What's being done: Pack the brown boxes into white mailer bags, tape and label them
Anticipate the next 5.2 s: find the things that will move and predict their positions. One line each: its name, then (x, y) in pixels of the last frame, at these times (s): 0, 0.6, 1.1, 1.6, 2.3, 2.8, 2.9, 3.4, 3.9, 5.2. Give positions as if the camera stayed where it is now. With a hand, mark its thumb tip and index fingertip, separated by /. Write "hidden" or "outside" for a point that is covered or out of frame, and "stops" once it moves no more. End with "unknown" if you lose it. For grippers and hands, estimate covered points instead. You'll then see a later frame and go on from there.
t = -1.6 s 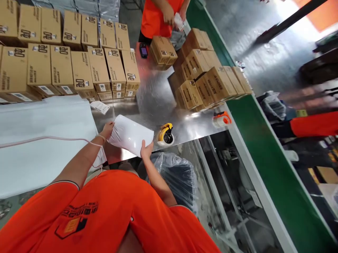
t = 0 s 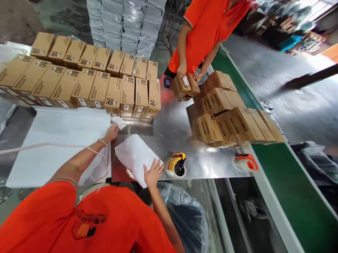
printed shipping label: (119, 122) (124, 146) (131, 176) (136, 174) (136, 177) (132, 190) (129, 194) (132, 194) (133, 163) (124, 161)
left hand: (120, 129)/(122, 129) (121, 124)/(122, 124) (137, 171)/(140, 156) (143, 176)/(139, 169) (140, 177)/(138, 171) (135, 187)/(137, 184) (134, 185)/(134, 186) (132, 181)/(129, 181) (139, 159)/(135, 153) (133, 155)/(130, 148)
right hand: (145, 164)/(154, 160) (145, 166)/(154, 160) (136, 164)/(137, 167) (154, 170)/(152, 171) (150, 176)/(149, 178) (134, 186)/(135, 185) (132, 185)/(134, 185) unknown

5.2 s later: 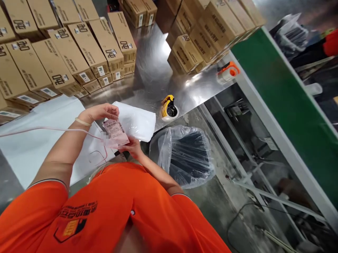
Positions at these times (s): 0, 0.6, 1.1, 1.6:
printed shipping label: (116, 132) (121, 127) stops
left hand: (119, 121)/(115, 118) (123, 117)/(122, 112) (125, 111)/(128, 111) (125, 113)/(130, 113)

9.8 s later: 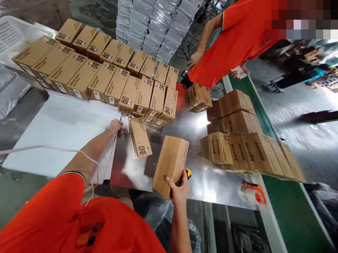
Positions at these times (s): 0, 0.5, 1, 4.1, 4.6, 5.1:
brown cardboard box: hidden (143, 177) (114, 215) hidden hidden hidden
white mailer bag: (66, 137) (67, 136) (73, 132) hidden (63, 163) (73, 153)
left hand: (123, 124)/(119, 125) (75, 157)/(71, 159) (58, 170)/(54, 170) unknown

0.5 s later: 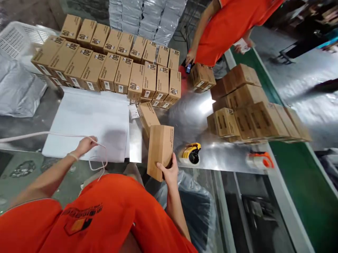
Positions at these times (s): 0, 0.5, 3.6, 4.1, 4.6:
brown cardboard box: (161, 152) (141, 181) hidden hidden hidden
white mailer bag: (89, 126) (92, 123) hidden (91, 146) (96, 140)
left hand: (99, 142)/(96, 144) (86, 155)/(83, 155) unknown
right hand: (158, 162)/(173, 152) (135, 191)/(150, 183) unknown

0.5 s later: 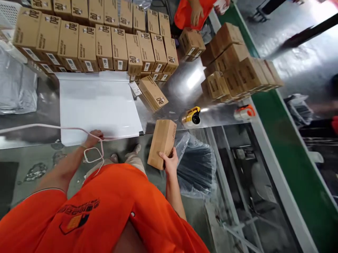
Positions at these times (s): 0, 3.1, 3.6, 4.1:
white mailer bag: (99, 108) hidden (109, 128) (107, 124)

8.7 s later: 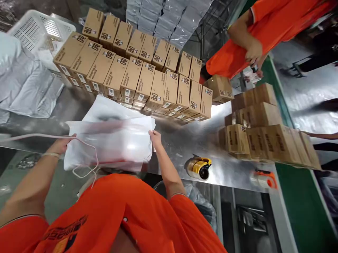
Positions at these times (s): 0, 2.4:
left hand: (82, 133)/(78, 138) (73, 130)/(72, 131)
right hand: (147, 129)/(153, 136) (145, 125)/(144, 126)

